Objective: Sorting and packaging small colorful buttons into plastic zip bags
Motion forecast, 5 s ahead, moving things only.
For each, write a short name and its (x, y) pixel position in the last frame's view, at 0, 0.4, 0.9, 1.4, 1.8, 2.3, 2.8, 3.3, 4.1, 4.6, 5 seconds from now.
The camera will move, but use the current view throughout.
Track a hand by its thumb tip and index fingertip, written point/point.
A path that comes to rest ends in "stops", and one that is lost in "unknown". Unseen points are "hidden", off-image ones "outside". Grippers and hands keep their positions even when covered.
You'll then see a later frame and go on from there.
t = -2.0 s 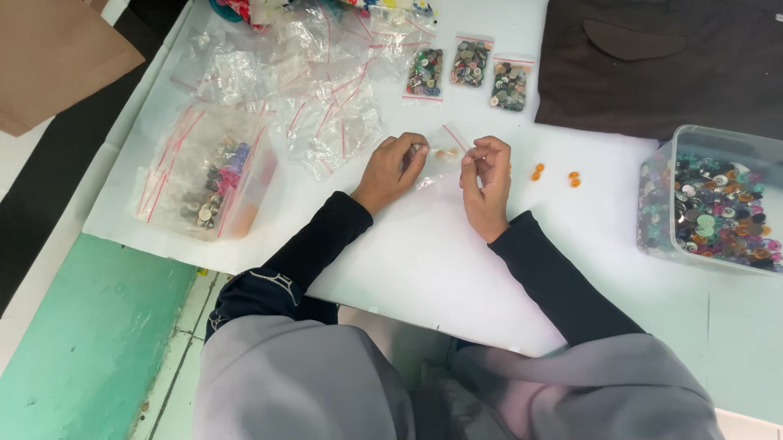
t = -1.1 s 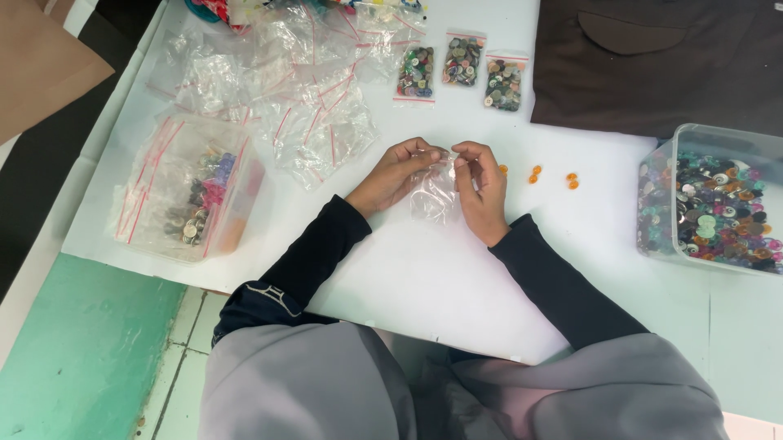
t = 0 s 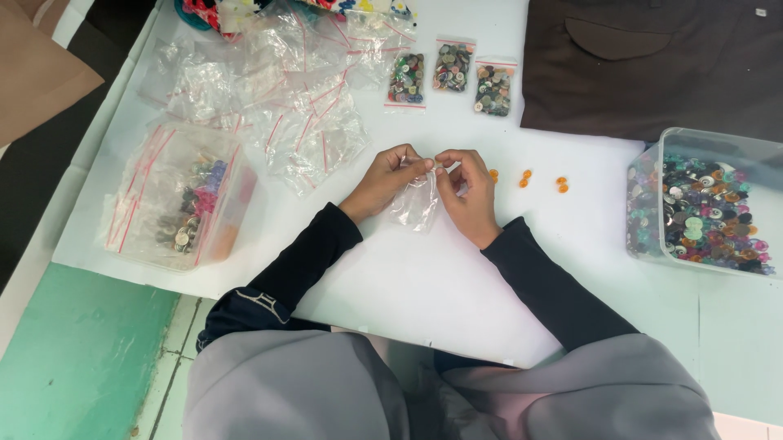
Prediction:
small clear zip bag: (416, 197) (409, 188) (398, 182) (404, 171) (390, 168) (397, 166) (435, 209) (404, 149) (403, 154) (405, 156) (444, 180)
pair of orange buttons: (434, 164) (434, 164) (434, 164) (434, 164) (434, 164) (434, 164) (434, 164) (434, 164) (434, 164) (456, 147) (478, 130)
left hand: (435, 164)/(421, 170) (434, 156)/(414, 159) (425, 143)/(424, 152) (424, 130)/(429, 136) (395, 120)/(433, 130) (389, 127)/(425, 129) (444, 170)/(477, 174) (385, 119)/(422, 122) (392, 113)/(426, 121) (396, 116)/(429, 123) (444, 143)/(478, 152)
right hand: (441, 170)/(439, 161) (453, 161)/(453, 153) (449, 167)/(445, 146) (450, 174)/(442, 156) (460, 183)/(449, 168) (468, 182)/(456, 172) (498, 159)/(501, 147) (450, 178)/(442, 173) (460, 170)/(459, 153) (452, 161)/(441, 154) (481, 137)/(473, 123)

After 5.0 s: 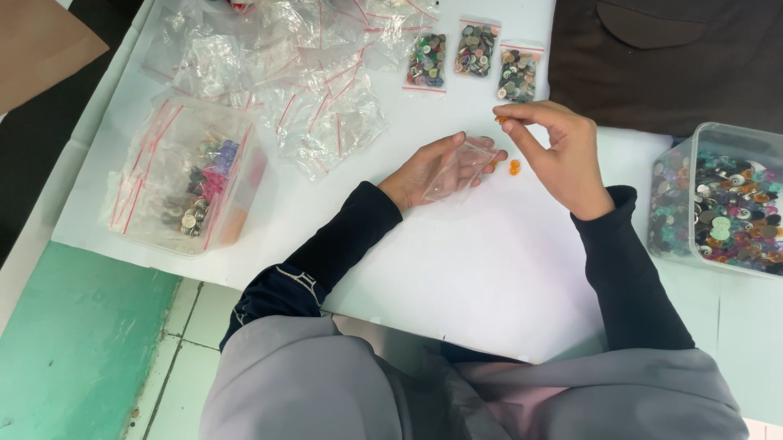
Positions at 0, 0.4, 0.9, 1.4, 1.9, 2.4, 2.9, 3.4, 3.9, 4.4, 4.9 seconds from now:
small clear zip bag: (456, 170) (456, 170) (459, 166) (452, 155) (445, 152) (459, 167) (451, 152) (460, 152) (504, 181) (500, 162) (500, 165)
pair of orange buttons: (502, 119) (476, 136) (459, 184) (449, 183) (439, 181) (448, 192) hidden hidden hidden hidden hidden
pair of orange buttons: (493, 163) (493, 163) (493, 163) (493, 163) (492, 151) (487, 135) hidden hidden hidden hidden hidden
pair of orange buttons: (514, 167) (514, 167) (514, 167) (514, 167) (514, 167) (514, 167) (514, 167) (511, 170) (540, 154) hidden hidden
left hand: (460, 131)/(492, 142) (461, 135)/(491, 144) (461, 128)/(489, 137) (449, 116)/(474, 121) (441, 104)/(473, 121) (470, 137)/(489, 136) (451, 109)/(480, 121) (461, 109)/(490, 117) (517, 149)/(540, 162) (501, 118)/(533, 139) (497, 123)/(527, 135)
right hand: (502, 126)/(494, 110) (482, 141)/(471, 131) (482, 139)/(475, 130) (509, 118)/(500, 111) (493, 156)/(486, 146) (490, 142)/(479, 125) (510, 175)/(504, 158) (508, 175)/(514, 158) (532, 162)/(556, 126) (550, 166)/(557, 142) (551, 164)/(547, 152)

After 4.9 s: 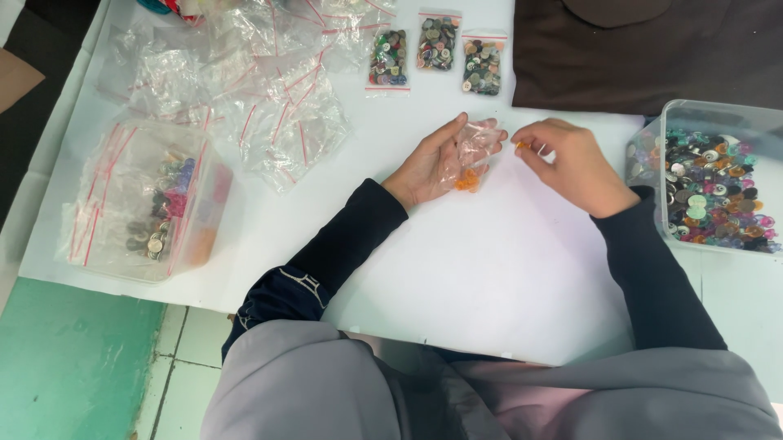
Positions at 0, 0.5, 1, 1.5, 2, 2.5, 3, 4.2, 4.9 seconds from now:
small clear zip bag: (471, 156) (480, 174) (475, 165) (473, 174) (473, 149) (499, 139) (496, 117) (500, 122) (508, 130)
pair of orange buttons: hidden hidden (538, 169) (494, 151) hidden hidden hidden hidden hidden
left hand: (463, 113)/(496, 123) (485, 138)/(507, 147) (470, 122)/(502, 133) (478, 137)/(502, 142) (454, 110)/(495, 123) (490, 145)/(492, 143) (480, 132)/(482, 126) (495, 167)/(485, 160) (502, 169)/(496, 164)
right hand: (521, 151)/(515, 139) (514, 147)/(500, 129) (551, 175)/(542, 167) (497, 153)/(491, 145) (470, 175)/(495, 127) (501, 149)/(500, 139) (502, 155)/(497, 144) (511, 151)/(504, 145) (508, 153)/(501, 152)

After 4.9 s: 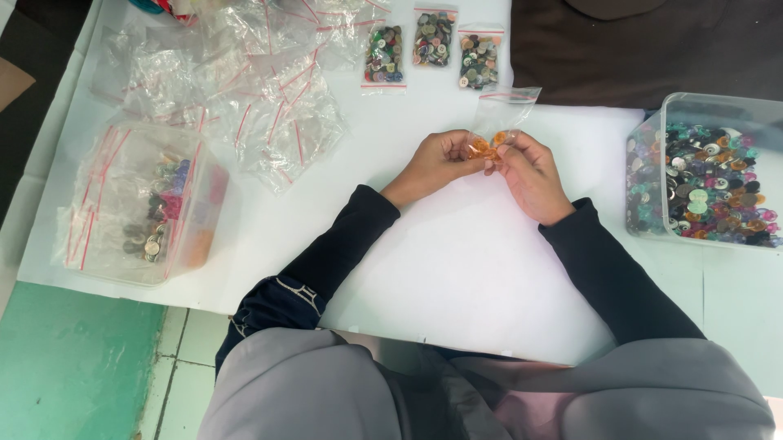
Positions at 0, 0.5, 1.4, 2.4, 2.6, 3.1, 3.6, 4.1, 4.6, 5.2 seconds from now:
small clear zip bag: (499, 123) (499, 123) (496, 112) (507, 119) (508, 123) (507, 139) (510, 137) (519, 136) (519, 141) (507, 123)
left hand: (494, 163)/(488, 158) (496, 165)/(489, 156) (487, 148)/(483, 142) (479, 143)/(482, 131) (481, 152)/(482, 137) (481, 163)/(477, 149) (483, 149)/(482, 140) (486, 162)/(483, 153) (486, 159)/(485, 153) (480, 155)/(482, 140)
right hand: (501, 147)/(493, 146) (496, 147)/(488, 148) (502, 146)/(500, 134) (504, 137)/(497, 131) (506, 141)/(496, 132) (486, 154)/(483, 146) (496, 144)/(490, 144) (499, 147)/(497, 135) (497, 152)/(504, 116) (507, 138)/(503, 122)

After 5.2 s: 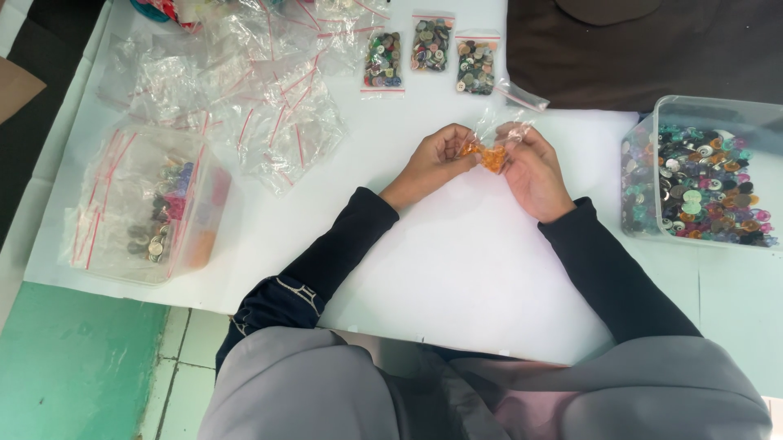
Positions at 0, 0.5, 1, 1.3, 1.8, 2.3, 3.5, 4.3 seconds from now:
small clear zip bag: (504, 127) (496, 133) (490, 139) (494, 136) (497, 135) (502, 136) (485, 155) (480, 164)
left hand: (478, 159)/(480, 144) (488, 165)/(492, 151) (483, 171)/(488, 153) (485, 168)/(488, 155) (480, 157)/(479, 152) (482, 154)/(486, 145) (472, 148)/(471, 144) (468, 139)/(468, 142)
right hand: (505, 142)/(500, 126) (499, 151)/(500, 139) (492, 155)/(500, 140) (498, 151)/(503, 139) (498, 150)/(503, 136) (490, 155)/(497, 141) (496, 151)/(498, 142) (505, 140)/(505, 138)

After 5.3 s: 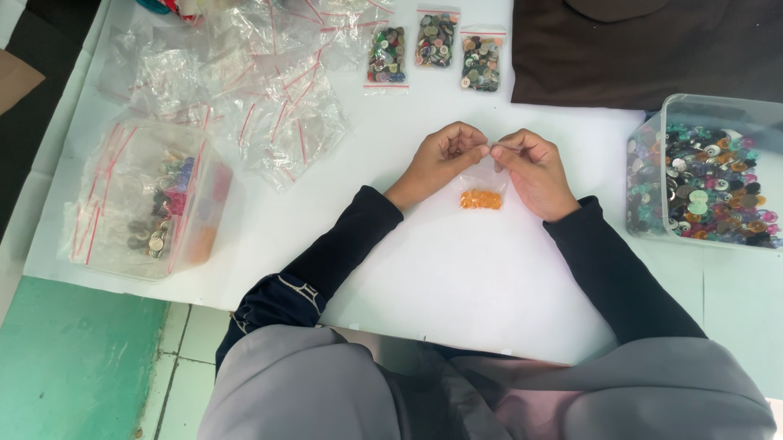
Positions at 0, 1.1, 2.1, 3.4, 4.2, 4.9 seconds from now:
small clear zip bag: (485, 175) (463, 166) (112, 164) (147, 182) (148, 183) (119, 219)
left hand: (485, 151)/(486, 142) (452, 137)/(448, 144) (117, 186)/(104, 182) (172, 186)/(153, 187) (126, 193)/(133, 190) (105, 232)/(98, 235)
right hand: (493, 151)/(499, 152) (475, 142)/(474, 138) (109, 144)/(100, 141) (149, 152)/(128, 164) (142, 160)/(132, 157) (111, 187)/(95, 194)

